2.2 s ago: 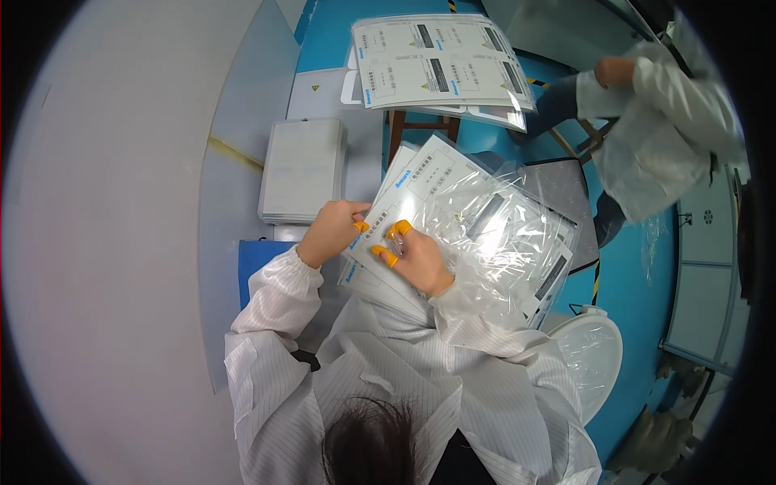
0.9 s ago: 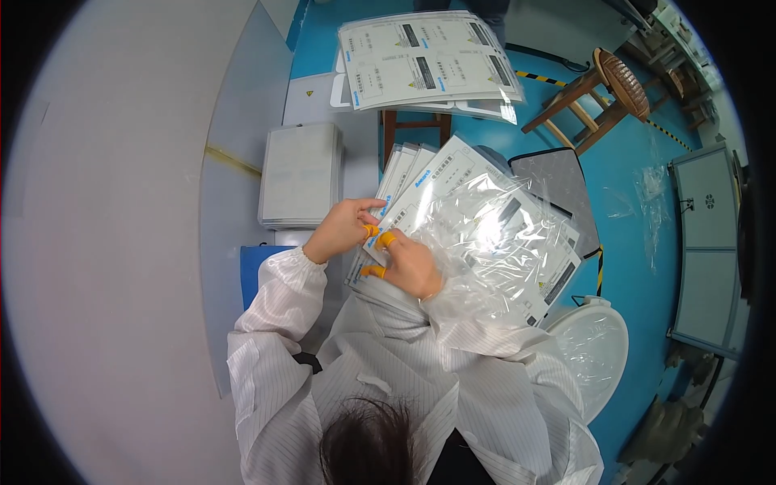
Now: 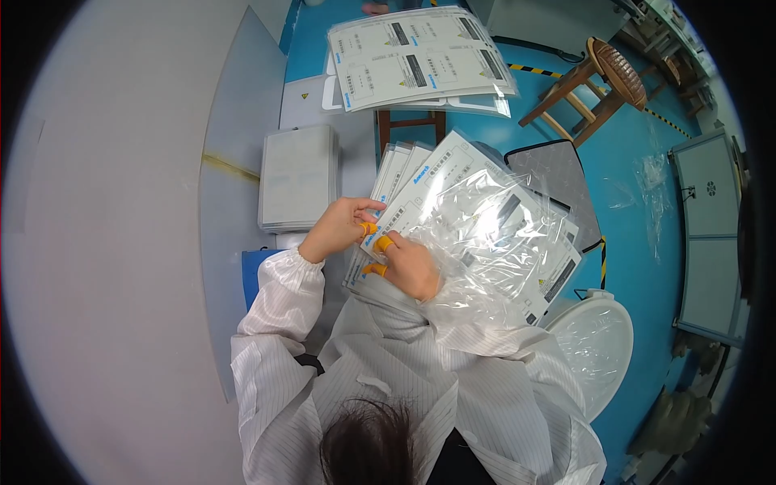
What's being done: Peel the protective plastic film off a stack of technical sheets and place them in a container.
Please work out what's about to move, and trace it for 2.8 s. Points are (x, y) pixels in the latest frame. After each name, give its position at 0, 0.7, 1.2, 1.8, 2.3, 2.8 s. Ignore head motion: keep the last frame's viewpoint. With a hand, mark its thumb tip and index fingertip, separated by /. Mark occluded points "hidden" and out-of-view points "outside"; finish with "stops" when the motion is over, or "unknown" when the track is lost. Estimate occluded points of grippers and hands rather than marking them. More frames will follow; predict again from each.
printed label sheet: (468, 228) (480, 227) (468, 227) (442, 121) (420, 56) (417, 54)
bunch of clear plastic film: (487, 236) (500, 235) (507, 226) (608, 224) (633, 283) (560, 368)
left hand: (365, 232)/(384, 211) (365, 231)/(384, 212) (368, 215)/(384, 199) (336, 116)/(338, 101) (342, 77)/(332, 68) (340, 97)/(338, 82)
right hand: (378, 260)/(384, 251) (387, 247)/(393, 239) (485, 197)/(474, 197) (648, 267)/(644, 273) (656, 346)/(656, 344) (560, 352)/(561, 352)

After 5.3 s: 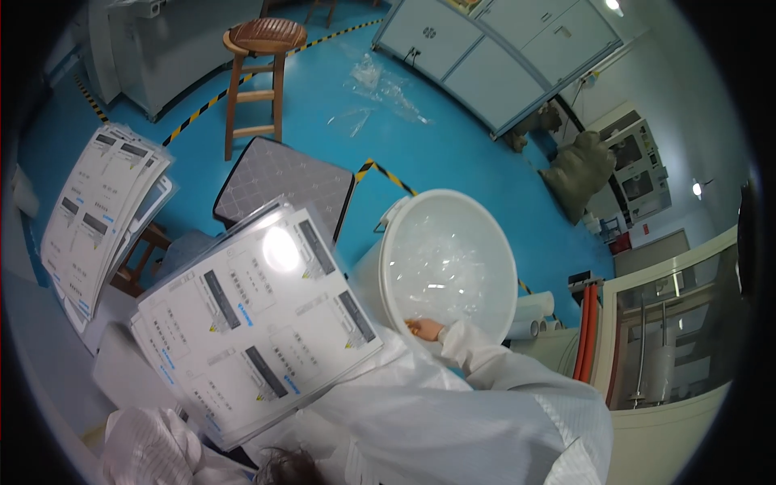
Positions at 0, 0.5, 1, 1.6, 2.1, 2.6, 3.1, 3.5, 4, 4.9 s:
printed label sheet: (257, 325) (257, 325) (241, 319) (225, 314) (253, 305) (261, 293) (247, 296) (246, 289) (245, 298) (227, 298)
stack of printed label sheets: (255, 327) (255, 327) (240, 325) (228, 330) (253, 331) (245, 327) (206, 347) (206, 322) (197, 355) (197, 355)
right hand: (408, 331)/(403, 325) (421, 323)/(422, 317) (290, 325)/(280, 279) (300, 312)/(300, 271) (351, 292)/(364, 249) (360, 263)/(360, 249) (331, 248)/(327, 241) (331, 246)/(327, 241) (335, 244)/(332, 243) (220, 356)/(196, 338)

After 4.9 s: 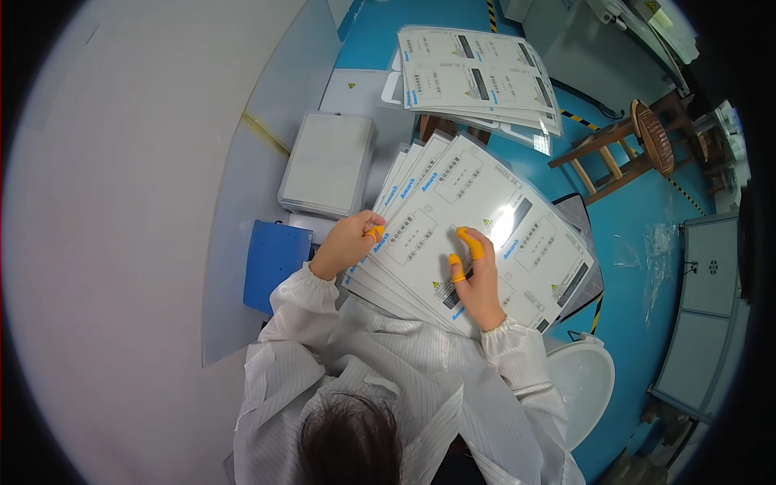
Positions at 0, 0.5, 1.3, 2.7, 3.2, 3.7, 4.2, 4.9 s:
printed label sheet: (479, 236) (482, 232) (473, 242) (488, 243) (487, 245) (488, 246) (491, 247) (501, 248)
left hand: (372, 235)/(378, 226) (371, 229)/(374, 197) (376, 238)/(369, 201) (405, 227)/(414, 217) (403, 228)/(411, 218) (403, 227)/(409, 217) (401, 225)/(405, 225) (417, 205)/(431, 195)
right hand: (462, 261)/(469, 235) (455, 263)/(462, 236) (497, 174)/(503, 163) (382, 274)/(398, 254) (400, 257)/(414, 245) (409, 254)/(423, 243) (416, 256)/(421, 251) (484, 241)/(474, 237)

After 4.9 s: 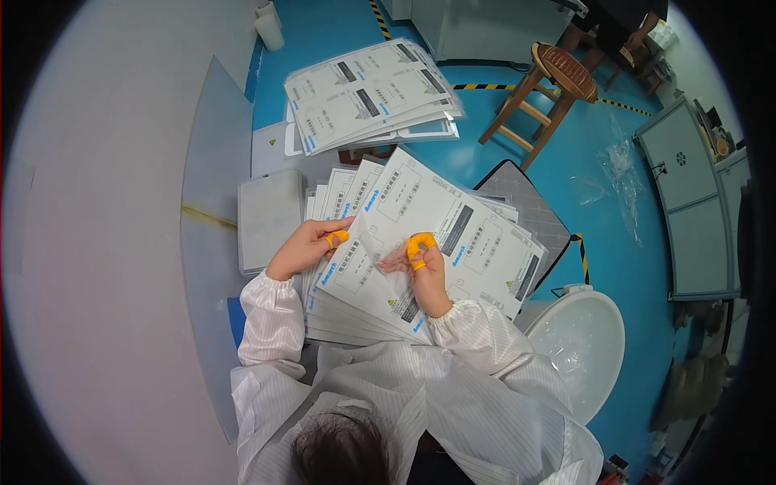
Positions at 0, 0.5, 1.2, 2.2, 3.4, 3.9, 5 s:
printed label sheet: (427, 246) (382, 161) (366, 94) stops
printed label sheet: hidden (414, 266) (414, 266) (394, 252) (392, 248) (399, 243) (407, 245)
bunch of clear plastic film: (394, 249) (564, 205) (609, 320) (455, 253) (433, 258) (430, 258) (471, 234)
left hand: (343, 237)/(354, 223) (284, 165)/(287, 155) (297, 120)/(287, 117) (307, 277)/(309, 265) (312, 269)/(317, 254) (310, 264)/(317, 253) (330, 214)/(339, 202)
right hand: (416, 245)/(408, 245) (627, 278)/(628, 269) (672, 332)/(667, 331) (362, 244)/(358, 242) (326, 291)/(337, 280) (330, 295)/(336, 286) (499, 212)/(492, 217)

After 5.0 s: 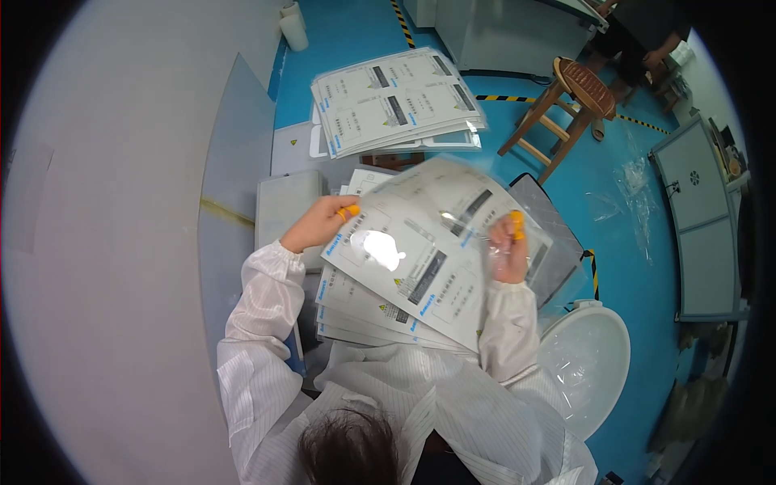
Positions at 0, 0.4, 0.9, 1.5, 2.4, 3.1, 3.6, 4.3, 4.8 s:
printed label sheet: (430, 249) (389, 113) (389, 101) (388, 99) (388, 99) (388, 99) (388, 99) (388, 99) hidden
printed label sheet: hidden (421, 257) (421, 257) (421, 257) (412, 247) (423, 235) (424, 236) (428, 239) (377, 130)
bunch of clear plastic film: (491, 242) (629, 276) (614, 353) (466, 301) (453, 306) (458, 300) (464, 300) (472, 265) (610, 291)
left hand: (354, 213)/(363, 202) (303, 140)/(311, 132) (318, 125)/(308, 122) (314, 274)/(317, 260) (321, 262)/(324, 247) (327, 253)/(330, 237) (320, 244)/(329, 240) (338, 221)/(344, 210) (296, 165)/(300, 155)
right hand: (519, 223)/(512, 227) (645, 347)/(640, 350) (667, 325)/(662, 315) (382, 259)/(376, 257) (338, 294)/(345, 280) (350, 272)/(357, 266) (373, 256)/(373, 245) (474, 218)/(466, 223) (638, 345)/(635, 350)

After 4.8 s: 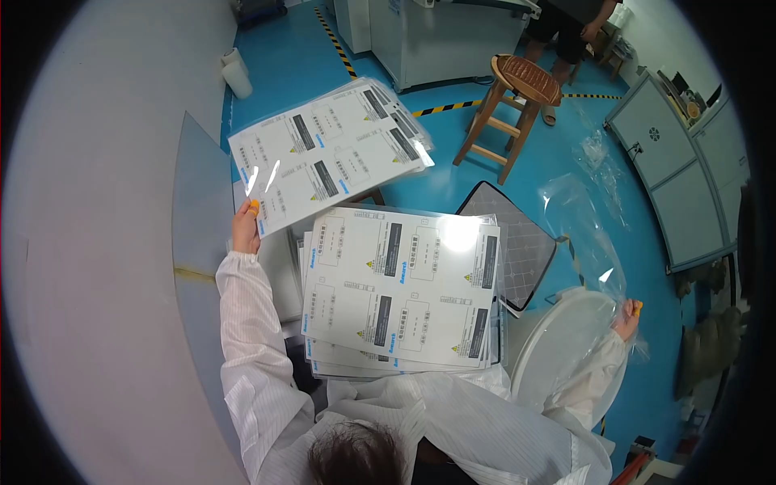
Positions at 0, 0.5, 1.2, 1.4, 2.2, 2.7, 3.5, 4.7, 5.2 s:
printed label sheet: (327, 155) (334, 132) stops
printed label sheet: (403, 286) (403, 286) (392, 279) (392, 276) (411, 276) (417, 269) (421, 267) (425, 271) (415, 270)
bunch of clear plastic film: (594, 261) (581, 310) (445, 288) (446, 286) (425, 317) (431, 305) (436, 311) (439, 299) (438, 304)
left hand: (258, 205)/(260, 195) (275, 176)/(263, 171) (296, 297)/(297, 280) (300, 309)/(298, 292) (315, 315)/(320, 308) (319, 313)/(323, 305) (317, 311)/(324, 304) (332, 320)/(328, 294) (326, 323)/(331, 303)
right hand: (638, 301)/(636, 307) (646, 291)/(641, 291) (369, 299)/(368, 296) (372, 299)/(370, 293) (332, 345)/(335, 329) (339, 335)/(341, 324) (343, 334)/(344, 327) (358, 309)/(357, 305) (416, 262)/(409, 266)

